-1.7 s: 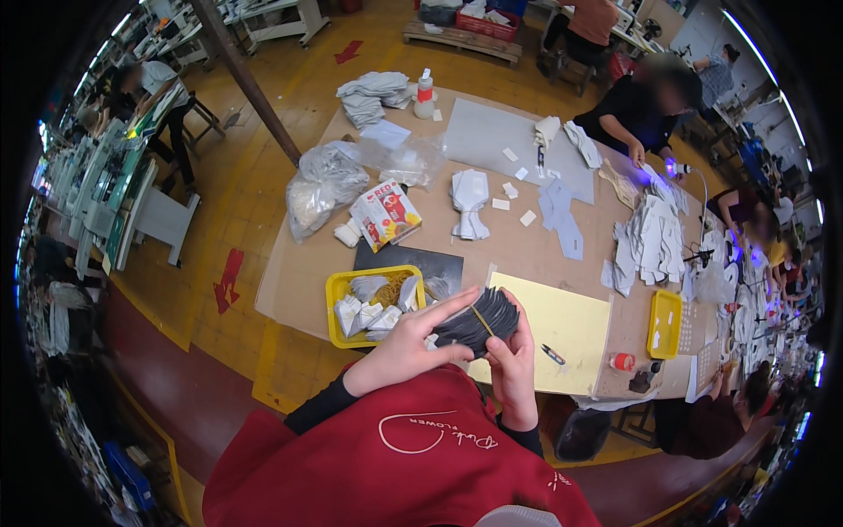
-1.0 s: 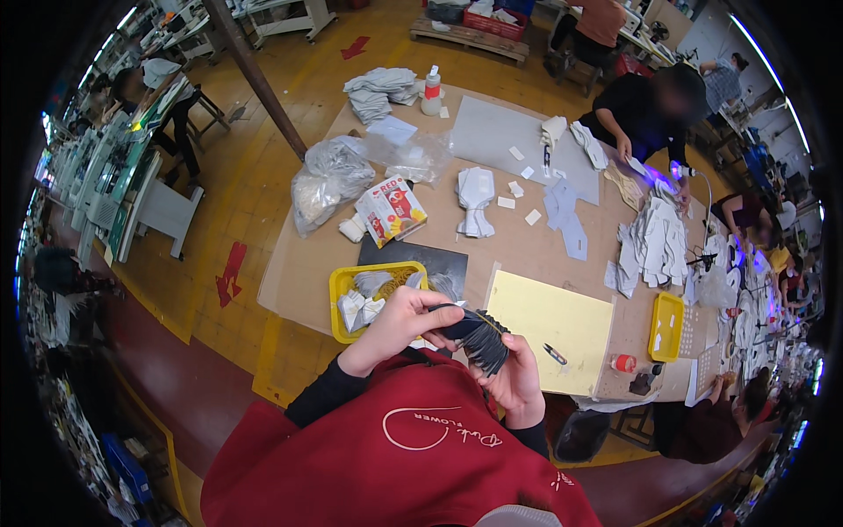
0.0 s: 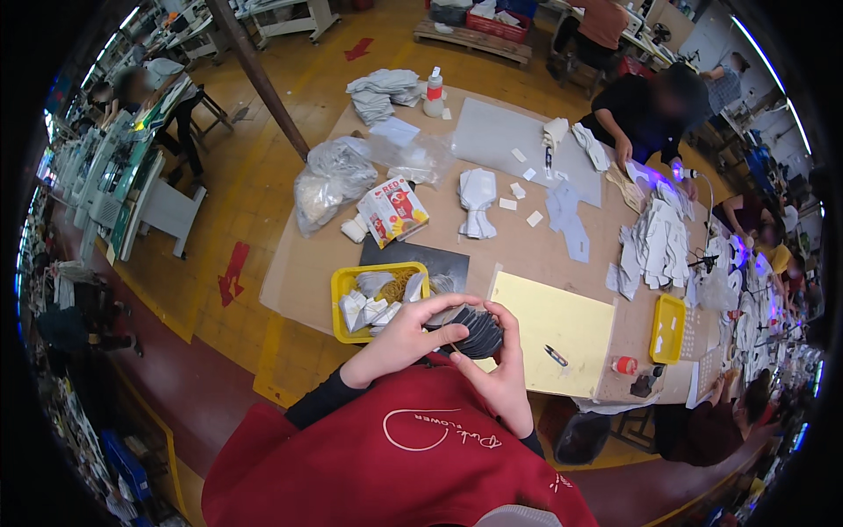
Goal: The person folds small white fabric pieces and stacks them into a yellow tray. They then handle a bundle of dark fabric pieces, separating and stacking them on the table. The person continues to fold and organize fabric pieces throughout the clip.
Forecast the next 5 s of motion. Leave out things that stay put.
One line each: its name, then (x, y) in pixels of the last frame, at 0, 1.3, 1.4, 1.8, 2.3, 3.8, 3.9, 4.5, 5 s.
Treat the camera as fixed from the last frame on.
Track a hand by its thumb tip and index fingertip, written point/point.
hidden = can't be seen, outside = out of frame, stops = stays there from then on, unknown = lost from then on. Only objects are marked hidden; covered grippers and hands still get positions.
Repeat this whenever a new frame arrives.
stack of dark fabric pieces: (470, 331) (469, 341) (471, 342) (483, 341) (470, 349) (442, 314) (441, 317) (447, 316) (461, 365)
yellow rubber band: (472, 321) (445, 346) (447, 346) (448, 345) (449, 345) (453, 314) (453, 317) (445, 332) hidden
left hand: (464, 326)/(475, 298) (432, 284)/(461, 297) (431, 286)/(457, 297) (466, 326)/(474, 303) (442, 302)/(458, 320) (438, 320)/(436, 261) (437, 319)/(437, 263) (449, 356)/(445, 261) (437, 393)/(486, 308)
right hand: (456, 355)/(488, 302) (460, 358)/(486, 332) (461, 357)/(487, 332) (465, 348)/(490, 324) (461, 358)/(486, 328) (491, 328)/(498, 322) (487, 329)/(495, 323) (478, 346)/(481, 351) (621, 314)/(594, 265)

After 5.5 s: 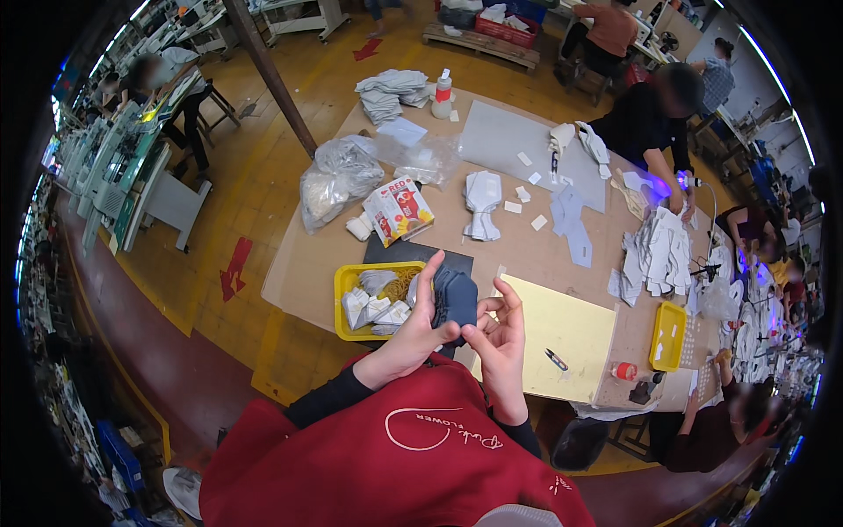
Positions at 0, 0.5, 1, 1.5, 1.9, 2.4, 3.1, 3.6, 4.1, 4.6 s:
left hand: (461, 319)/(439, 255) (457, 321)/(459, 287) (447, 320)/(456, 293) (449, 325)/(443, 279) (440, 321)/(451, 290) (442, 316)/(450, 289) (444, 325)/(450, 292) (448, 319)/(454, 293) (445, 318)/(453, 292) (454, 322)/(455, 295)
right hand: (466, 329)/(494, 280) (482, 323)/(497, 291) (461, 336)/(471, 313) (465, 335)/(467, 315) (526, 314)/(529, 296) (478, 334)/(523, 304) (489, 320)/(499, 306) (473, 324)/(486, 310) (502, 320)/(513, 291) (469, 324)/(487, 305)

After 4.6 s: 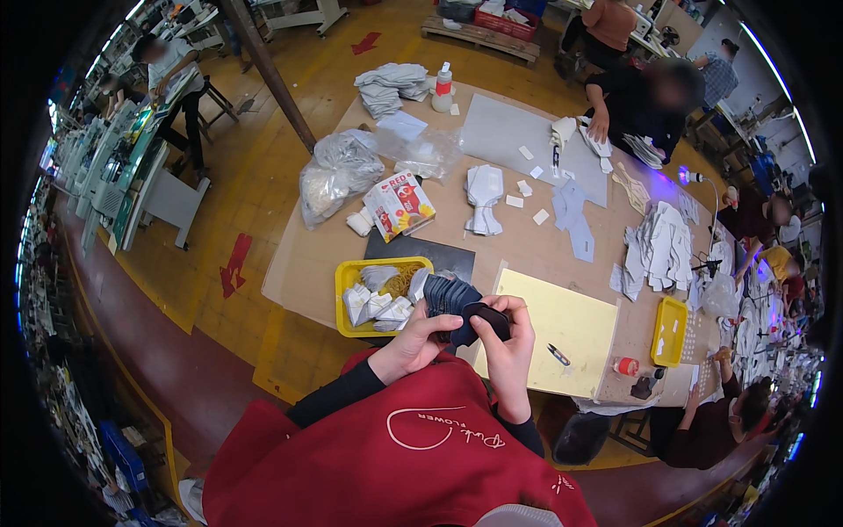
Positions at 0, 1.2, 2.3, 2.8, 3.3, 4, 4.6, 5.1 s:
stack of dark fabric pieces: (461, 306) (448, 300) (450, 301) (443, 300) (457, 303) (458, 302) (466, 308) (463, 308)
left hand: (457, 319)/(459, 292) (445, 305)/(446, 282) (448, 309)/(450, 281) (446, 311)/(439, 278) (449, 311)/(438, 272) (453, 313)/(444, 277) (459, 314)/(454, 281) (455, 316)/(451, 279)
right hand: (473, 321)/(491, 302) (509, 310)/(512, 289) (503, 311)/(501, 295) (514, 308)/(519, 280) (478, 317)/(481, 307) (497, 314)/(498, 290) (484, 317)/(487, 296) (477, 320)/(480, 296)

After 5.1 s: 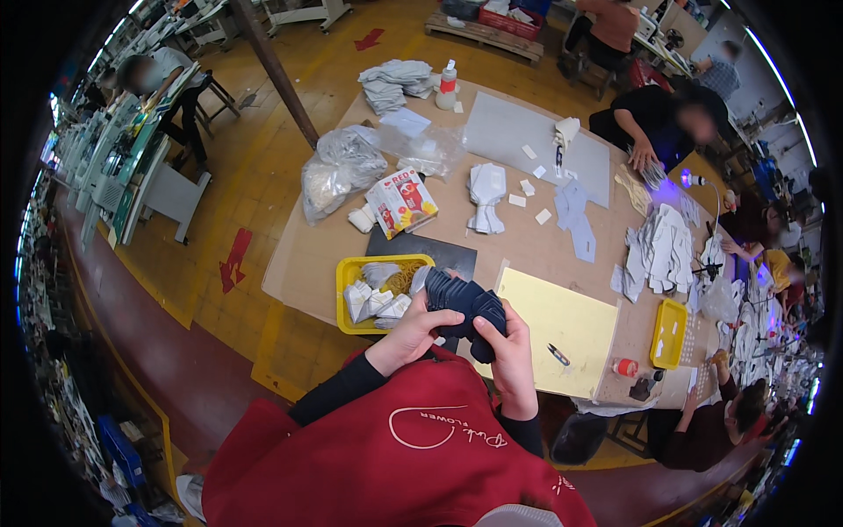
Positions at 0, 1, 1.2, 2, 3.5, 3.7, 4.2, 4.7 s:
left hand: (458, 315)/(453, 277) (449, 304)/(452, 277) (449, 302)/(450, 276) (460, 311)/(456, 283) (464, 307)/(458, 279) (454, 295)/(463, 279) (451, 289)/(466, 281) (460, 336)/(467, 300)
right hand: (479, 319)/(482, 295) (501, 310)/(506, 288) (502, 312)/(503, 289) (489, 313)/(486, 308) (493, 314)/(489, 305) (500, 312)/(495, 304) (504, 311)/(497, 299) (470, 308)/(471, 294)

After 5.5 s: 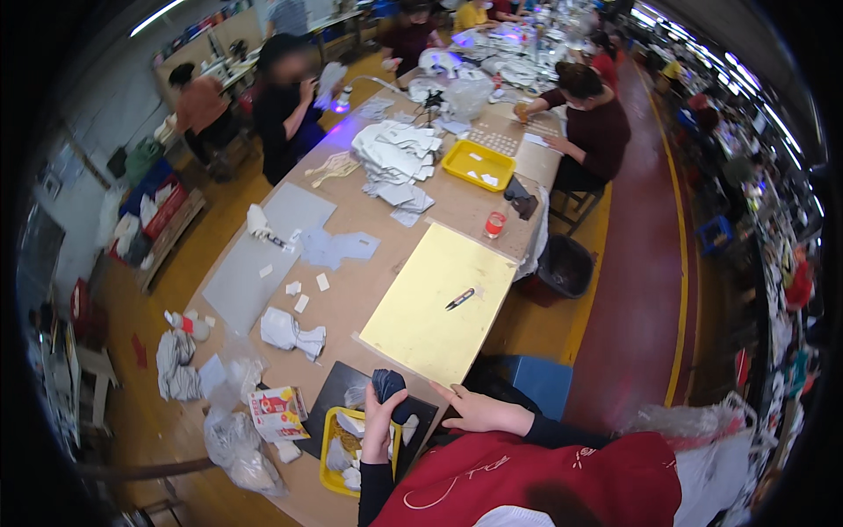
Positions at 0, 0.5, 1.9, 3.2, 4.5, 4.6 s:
stack of dark fabric pieces: (390, 391) (402, 329) (406, 306) (408, 305) stops
left hand: (405, 393)/(388, 377) (417, 333)/(393, 326) (420, 311)/(395, 299) (421, 312)/(387, 295) (420, 319)/(389, 298) (420, 319)/(388, 299)
right hand: (445, 423)/(434, 380) (463, 348)/(459, 349) (455, 371)/(441, 363) (402, 296)/(388, 275) (414, 308)/(395, 284) (413, 303)/(395, 281)

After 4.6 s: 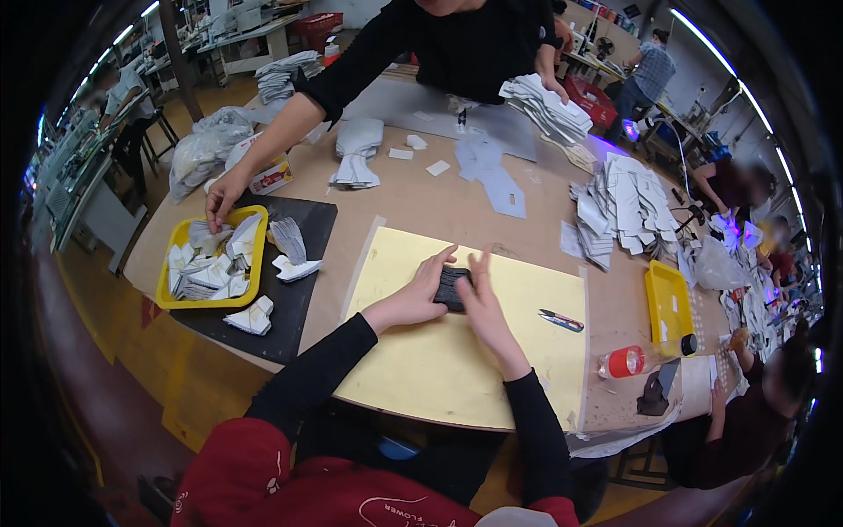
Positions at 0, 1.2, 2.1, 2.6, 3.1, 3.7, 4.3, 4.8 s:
stack of dark fabric pieces: (453, 287) (448, 285) (492, 274) (460, 283) (451, 272) (454, 276) stops
left hand: (440, 307)/(453, 245) (448, 303)/(455, 264) (463, 296)/(465, 245) (469, 308)/(472, 275) (465, 293)/(465, 271) (463, 297)/(465, 275) (464, 295)/(466, 273) (462, 293)/(460, 269)
right hand: (461, 277)/(483, 245) (447, 304)/(461, 253) (513, 264)/(480, 261) (484, 273)/(457, 274) (509, 268)/(561, 244) (484, 283)/(518, 240) (489, 280)/(503, 251) (487, 279)/(487, 264)

